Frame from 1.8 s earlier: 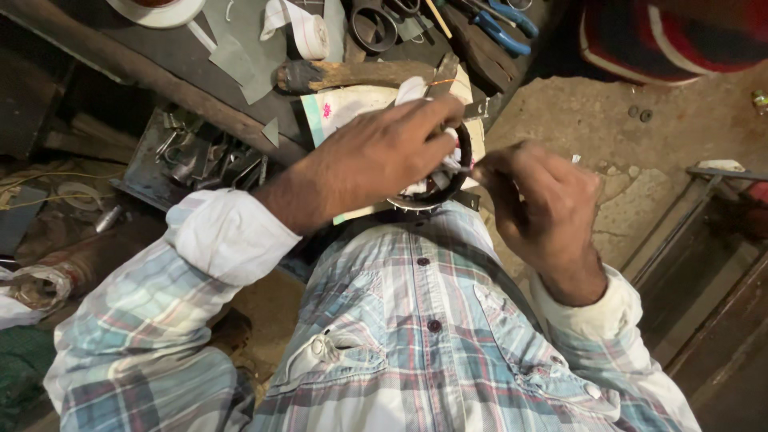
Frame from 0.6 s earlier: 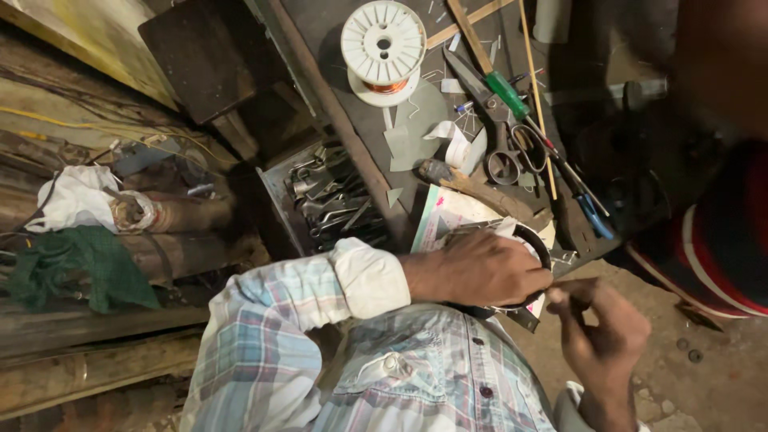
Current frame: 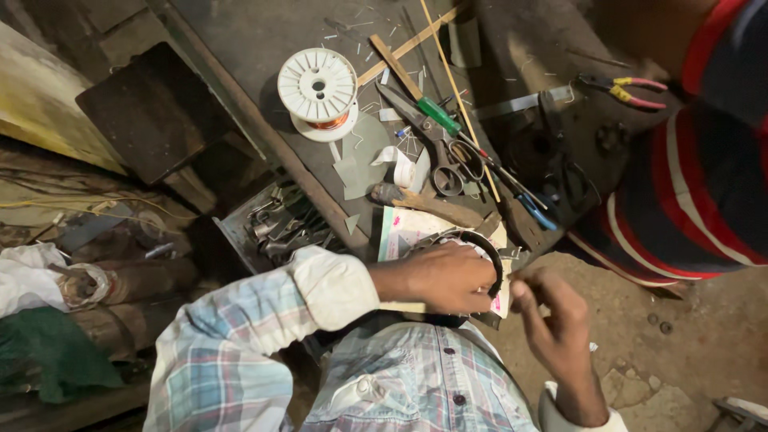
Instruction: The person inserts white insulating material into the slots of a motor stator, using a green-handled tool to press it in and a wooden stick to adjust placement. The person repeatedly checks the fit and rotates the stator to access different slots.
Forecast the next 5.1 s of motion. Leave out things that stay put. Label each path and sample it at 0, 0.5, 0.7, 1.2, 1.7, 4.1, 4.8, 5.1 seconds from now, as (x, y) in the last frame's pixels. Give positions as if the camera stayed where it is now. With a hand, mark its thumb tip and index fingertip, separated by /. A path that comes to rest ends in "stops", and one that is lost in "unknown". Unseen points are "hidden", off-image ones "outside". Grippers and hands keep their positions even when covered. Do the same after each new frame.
finned motor stator: (460, 270) (455, 271) (454, 272) (459, 277) (463, 269) (480, 286) (470, 271) (467, 267)
white insulating tape strip: hidden hidden (478, 279) (479, 293) (491, 306) (507, 305) (478, 286) (481, 292)
left hand: (486, 299)/(473, 289) (482, 285)/(469, 286) (472, 283)/(463, 283) (479, 270)/(478, 252) (470, 259)/(480, 230) (472, 284)/(461, 273) (476, 315)/(465, 309) (473, 315)/(464, 312)
right hand: (514, 287)/(515, 284) (477, 304)/(489, 296) (472, 308)/(480, 304) (480, 305)/(487, 311) (512, 317)/(519, 324) (512, 315)/(510, 291) (504, 328)/(477, 303) (512, 316)/(484, 305)

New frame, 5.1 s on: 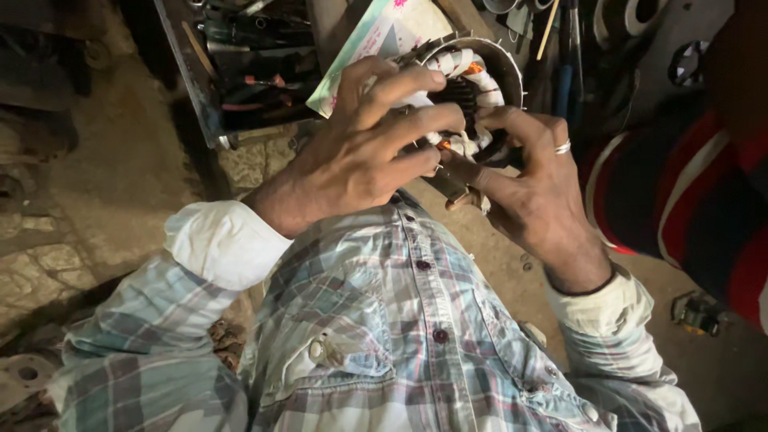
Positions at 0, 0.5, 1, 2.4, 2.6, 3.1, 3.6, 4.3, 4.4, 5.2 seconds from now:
finned motor stator: (457, 102) (459, 105) (447, 99) (447, 78) (444, 65) (453, 110) (461, 72) (451, 70) (453, 69) (460, 79)
white insulating tape strip: (454, 144) (448, 136) (396, 122) (401, 119) (409, 110) (441, 140) (466, 164) (468, 117) (471, 119) (460, 123)
left hand: (426, 166)/(419, 157) (421, 162)/(412, 151) (434, 172)/(415, 170) (388, 100)/outside (397, 103)/(451, 5) (448, 143)/(477, 119) (465, 126)/(460, 120) (445, 100)/(433, 92) (445, 103)/(437, 94) (465, 72)/(439, 66)
right hand: (467, 192)/(448, 160) (463, 175)/(508, 73) (456, 165)/(481, 72) (417, 214)/(438, 162) (425, 201)/(446, 145) (483, 236)/(456, 193) (478, 149)/(480, 140) (493, 121)/(491, 118) (492, 117)/(489, 115) (466, 132)/(454, 134)

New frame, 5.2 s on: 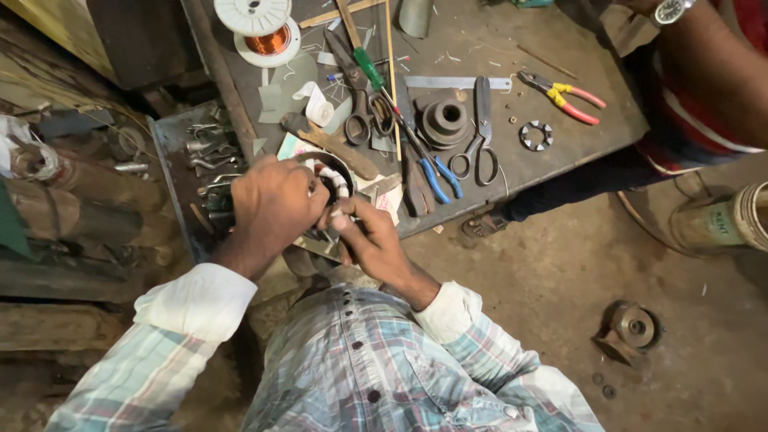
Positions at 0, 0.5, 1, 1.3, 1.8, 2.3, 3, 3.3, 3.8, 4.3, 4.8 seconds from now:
white insulating tape strip: (332, 216) (340, 243) (345, 253) (336, 233) hidden hidden (300, 212) (303, 207) (314, 198) (320, 204) (301, 215)
left hand: (321, 184)/(306, 185) (330, 169)/(323, 163) unknown
right hand: (335, 220)/(331, 225) (335, 223)/(334, 219) (339, 225)/(340, 231) (339, 238)/(343, 231) (337, 204)/(339, 198) (329, 216)/(331, 206) (316, 229)/(317, 217) (309, 208)/(316, 197) (319, 194)/(326, 188) (322, 199)/(327, 187) (314, 223)/(322, 210)

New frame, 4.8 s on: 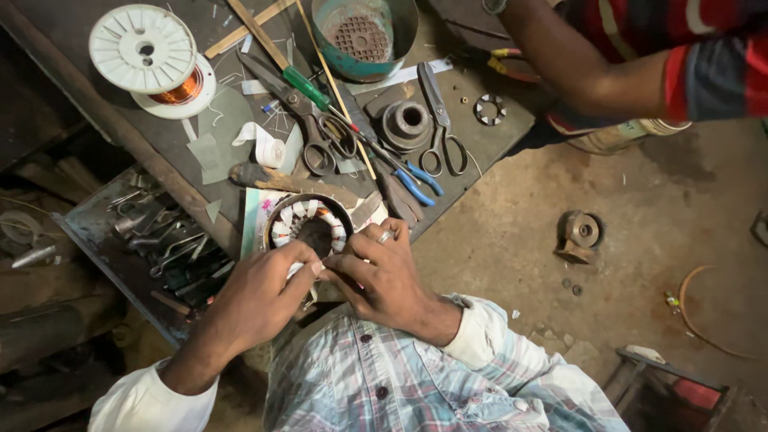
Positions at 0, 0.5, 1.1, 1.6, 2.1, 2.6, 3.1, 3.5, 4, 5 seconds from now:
finned motor stator: (308, 233) (309, 233) (310, 235) (307, 237) (317, 238) (313, 238) (323, 242) (319, 240) (317, 243) (306, 226)
white insulating tape strip: (306, 274) (314, 267) (306, 272) (314, 276) (311, 283) (315, 280) (322, 283) (310, 267) (314, 276) (324, 269)
left hand: (313, 266)/(311, 270) (319, 255)/(302, 252) (288, 288)/(272, 279) (291, 281)/(304, 308) (282, 278)/(306, 296) (320, 313)/(296, 327) (323, 319)/(300, 319) (321, 304)/(303, 286) (320, 305)/(316, 307) (298, 315)/(290, 300)
right hand: (323, 277)/(328, 263) (337, 284)/(340, 268) (362, 290)/(351, 260) (350, 288)/(347, 275) (343, 314)/(340, 304) (336, 288)/(346, 292) (344, 293)/(355, 289) (344, 302)/(352, 296) (333, 297)/(347, 292) (353, 282)/(354, 263)

